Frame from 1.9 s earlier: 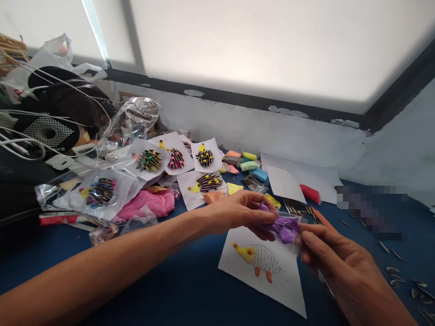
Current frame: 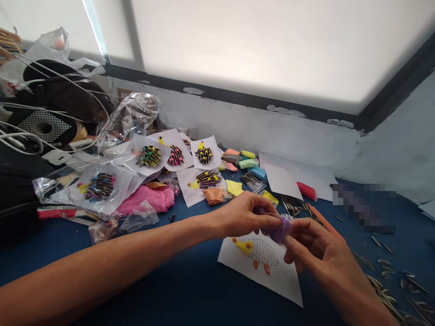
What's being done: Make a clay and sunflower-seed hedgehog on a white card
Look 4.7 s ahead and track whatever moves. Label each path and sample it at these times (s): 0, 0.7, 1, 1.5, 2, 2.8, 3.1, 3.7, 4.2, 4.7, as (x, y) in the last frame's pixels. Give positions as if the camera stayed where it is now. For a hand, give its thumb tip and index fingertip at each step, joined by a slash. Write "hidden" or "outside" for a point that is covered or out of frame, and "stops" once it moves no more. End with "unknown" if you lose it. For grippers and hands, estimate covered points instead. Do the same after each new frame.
left hand: (286, 224)/(280, 229) (281, 218)/(282, 219) (279, 230)/(285, 220) (280, 226)/(281, 227) (274, 219)/(272, 221) (277, 222)/(285, 213) (273, 223)/(277, 220) (280, 225)/(283, 227) (278, 215)/(276, 214) (275, 236)/(277, 238)
right hand: (280, 234)/(283, 233) (274, 240)/(277, 232) (281, 238)/(287, 238) (283, 246)/(290, 238) (281, 239)/(283, 237) (289, 237)/(302, 245) (284, 232)/(293, 227) (281, 240)/(279, 219) (279, 238)/(277, 227) (275, 243)/(272, 226)

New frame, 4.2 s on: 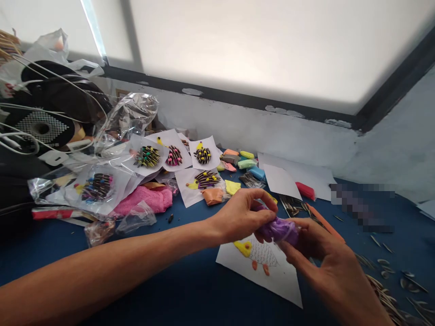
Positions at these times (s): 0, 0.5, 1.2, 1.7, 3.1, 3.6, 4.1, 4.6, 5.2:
clear bag of purple clay: (277, 230) (280, 234) (280, 238) (279, 238) (283, 238) (279, 227) (275, 215) (274, 220) (277, 228)
piece of purple clay: hidden hidden hidden hidden hidden (299, 230) (305, 224) (307, 238) (299, 240)
left hand: (276, 215)/(275, 214) (274, 235)/(276, 237) (275, 234)/(277, 236) (275, 243)/(274, 232) (277, 247)/(281, 247) (271, 230)/(277, 228) (269, 218)/(272, 215) (267, 224)/(273, 215) (275, 235)/(279, 227)
right hand: (278, 238)/(276, 227) (274, 243)/(271, 226) (275, 241)/(273, 231) (283, 244)/(273, 235) (281, 242)/(276, 235) (291, 234)/(284, 222) (300, 227)/(294, 225) (307, 233)/(291, 230) (279, 237)/(274, 236)

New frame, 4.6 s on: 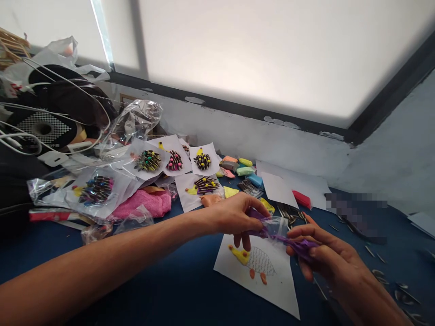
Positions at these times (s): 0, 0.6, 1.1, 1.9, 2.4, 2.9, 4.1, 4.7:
clear bag of purple clay: (272, 227) (274, 237) (272, 233) (257, 189) (254, 185) (253, 201) (249, 201) (249, 201)
piece of purple clay: (304, 246) (296, 248) (316, 235) (317, 241) (318, 246) (303, 243) (282, 240) (279, 242)
left hand: (265, 232)/(271, 223) (273, 243)/(277, 235) (263, 235)/(272, 225) (251, 190)/(258, 183) (252, 189)/(250, 185) (251, 191)/(250, 193) (286, 243)/(289, 247) (292, 264)/(283, 259)
right hand: (304, 241)/(288, 238) (277, 245)/(272, 244) (303, 230)/(303, 235) (301, 230)/(299, 262) (301, 239)/(296, 242) (291, 238)/(288, 235) (285, 254)/(279, 243) (282, 251)/(278, 240)

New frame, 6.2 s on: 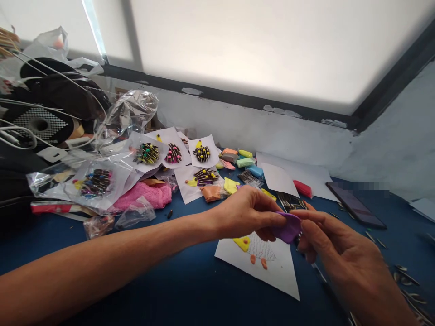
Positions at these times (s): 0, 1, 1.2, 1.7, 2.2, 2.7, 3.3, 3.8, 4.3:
piece of purple clay: (287, 227) (283, 235) (284, 238) (283, 221) (283, 229) (285, 235) (274, 242) (264, 242) (261, 242)
left hand: (294, 222)/(292, 231) (294, 253)/(284, 235) (291, 252)/(283, 233) (293, 233)/(283, 220) (300, 220)/(284, 227) (293, 243)/(288, 227) (242, 248)/(252, 228) (238, 252)/(247, 228) (238, 253)/(246, 229)
right hand: (295, 223)/(289, 215) (284, 232)/(278, 231) (290, 228)/(279, 228) (287, 231)/(285, 218) (293, 232)/(287, 219) (295, 231)/(285, 221) (276, 233)/(274, 232) (268, 232)/(262, 231) (264, 235)/(258, 231)

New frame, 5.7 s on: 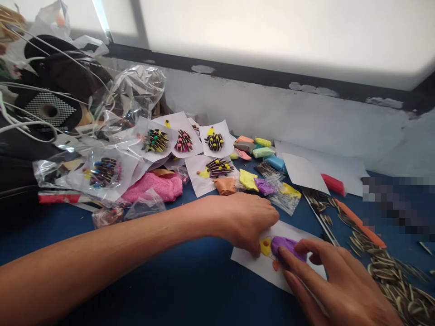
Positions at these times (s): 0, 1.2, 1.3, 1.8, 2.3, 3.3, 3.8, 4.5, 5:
left hand: (257, 257)/(266, 232) (257, 253)/(269, 232) (256, 251)/(272, 231) (258, 247)/(293, 245) (257, 248)/(281, 250) (287, 260)/(279, 257) (306, 260)/(298, 250) (274, 270)/(278, 250) (273, 273)/(274, 253)
right hand: (290, 278)/(277, 246) (297, 274)/(281, 251) (311, 260)/(299, 239) (317, 260)/(296, 247) (305, 252)/(286, 245) (300, 250)/(291, 245) (299, 249)/(293, 251) (306, 258)/(287, 250) (302, 253)/(287, 251)

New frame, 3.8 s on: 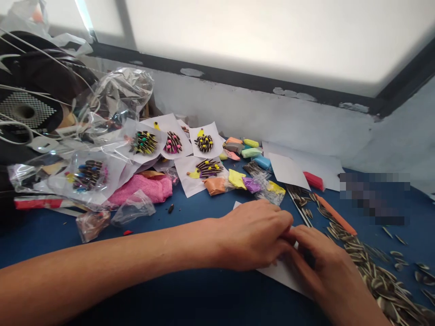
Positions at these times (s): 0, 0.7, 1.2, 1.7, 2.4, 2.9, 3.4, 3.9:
left hand: (287, 249)/(281, 241) (260, 261)/(264, 242) (259, 264)/(260, 246) (260, 263)/(260, 243) (259, 262)/(260, 243) (258, 261)/(261, 245) (258, 266)/(262, 250) (260, 264)/(266, 244)
right hand: (282, 240)/(277, 242) (288, 247)/(272, 242) (284, 243)/(272, 243) (283, 243)/(269, 236) (286, 236)/(276, 234) (280, 238)/(274, 237) (296, 227)/(295, 234) (297, 237)/(287, 235)

